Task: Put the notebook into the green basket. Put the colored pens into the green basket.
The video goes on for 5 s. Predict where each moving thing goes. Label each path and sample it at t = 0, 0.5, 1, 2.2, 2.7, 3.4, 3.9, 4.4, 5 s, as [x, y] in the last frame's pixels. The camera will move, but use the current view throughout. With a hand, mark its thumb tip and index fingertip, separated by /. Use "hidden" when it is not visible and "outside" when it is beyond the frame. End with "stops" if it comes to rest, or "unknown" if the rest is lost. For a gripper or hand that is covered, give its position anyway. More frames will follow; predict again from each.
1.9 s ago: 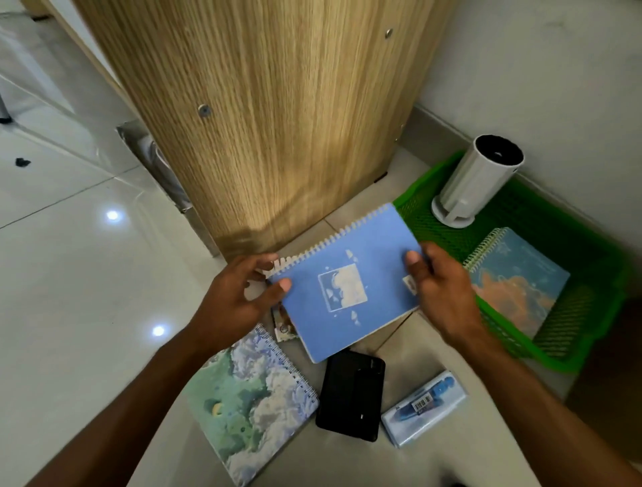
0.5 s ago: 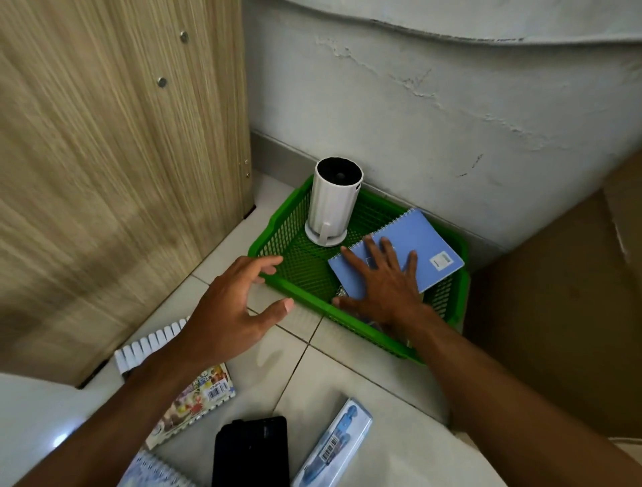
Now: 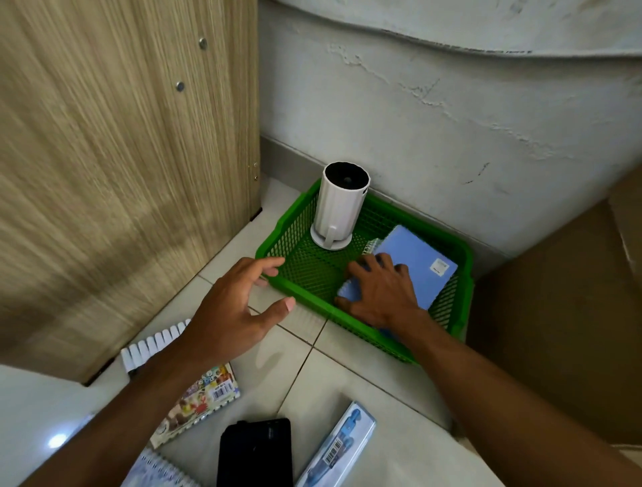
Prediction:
green cloud-patterned spiral notebook: [150, 472] [150, 472] outside [169, 377] [411, 265] [397, 292] [407, 286] [397, 297] [397, 297]
left hand: [292, 304]/[286, 261] [254, 330]/[247, 284] [132, 456]/[91, 395] [184, 335]/[161, 275] [235, 320]/[218, 270] [235, 322]/[226, 281] [227, 333]/[224, 302] [195, 360]/[186, 325] [198, 369]/[175, 321]
right hand: [336, 297]/[349, 274] [334, 278]/[336, 259] [181, 451]/[171, 400] [218, 353]/[220, 321] [435, 270]/[437, 249] [347, 281]/[355, 256] [346, 298]/[351, 283] [320, 287]/[315, 268] [211, 412]/[215, 330]

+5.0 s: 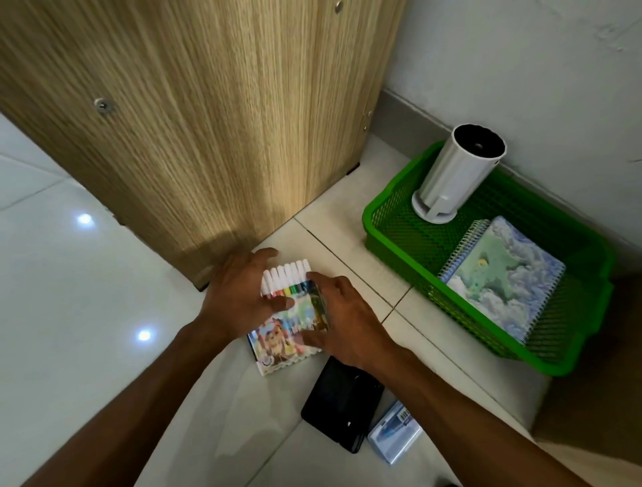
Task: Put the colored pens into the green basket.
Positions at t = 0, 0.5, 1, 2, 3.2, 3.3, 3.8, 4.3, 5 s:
pack of colored pens: [286, 316] [319, 264] [426, 230] [415, 233] [433, 233] [433, 233] [427, 233] [431, 232] [424, 229]
left hand: [290, 300]/[275, 253] [323, 245]/[324, 203] [390, 245]/[383, 184] [369, 249]/[368, 213] [371, 239]/[372, 204] [369, 241]/[372, 206] [375, 243]/[376, 211] [376, 244]/[380, 209] [381, 250]/[386, 216]
right hand: [297, 339]/[309, 269] [312, 320]/[334, 229] [397, 270]/[447, 218] [391, 249]/[389, 226] [459, 191]/[503, 163] [437, 210]/[479, 201] [416, 259]/[443, 212] [420, 252]/[446, 209] [407, 258]/[425, 224]

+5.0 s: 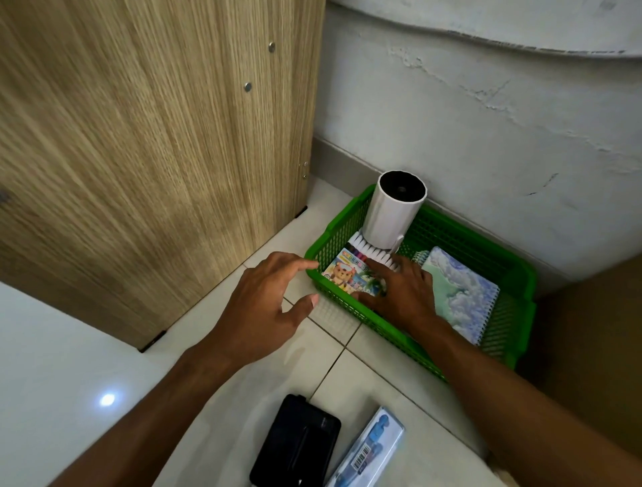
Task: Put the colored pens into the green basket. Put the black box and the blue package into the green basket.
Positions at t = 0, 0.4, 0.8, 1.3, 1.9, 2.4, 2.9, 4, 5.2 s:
pack of colored pens: [362, 268] [359, 270] [357, 290] [357, 290] [357, 290] [357, 290] [357, 290] [357, 290] hidden
black box: [296, 446] [296, 446] [296, 446] [295, 455] [314, 334] [373, 264] [359, 275] stops
light blue package with barcode: [365, 452] [365, 452] [365, 452] [365, 452] [365, 452] [365, 452] [365, 452] [345, 435] [367, 249]
left hand: [315, 295]/[317, 262] [311, 303]/[313, 270] [293, 371]/[296, 328] [270, 381]/[273, 335] [266, 315]/[267, 276] [319, 283]/[324, 240] [320, 293]/[323, 253] [317, 391]/[317, 355] [330, 268]/[327, 249]
right hand: [354, 295]/[369, 260] [357, 280]/[369, 255] [319, 375]/[330, 313] outside/[261, 421] [321, 353]/[328, 311] [377, 271]/[393, 250] [366, 284]/[375, 254] [352, 462]/[342, 410] [384, 253]/[392, 251]

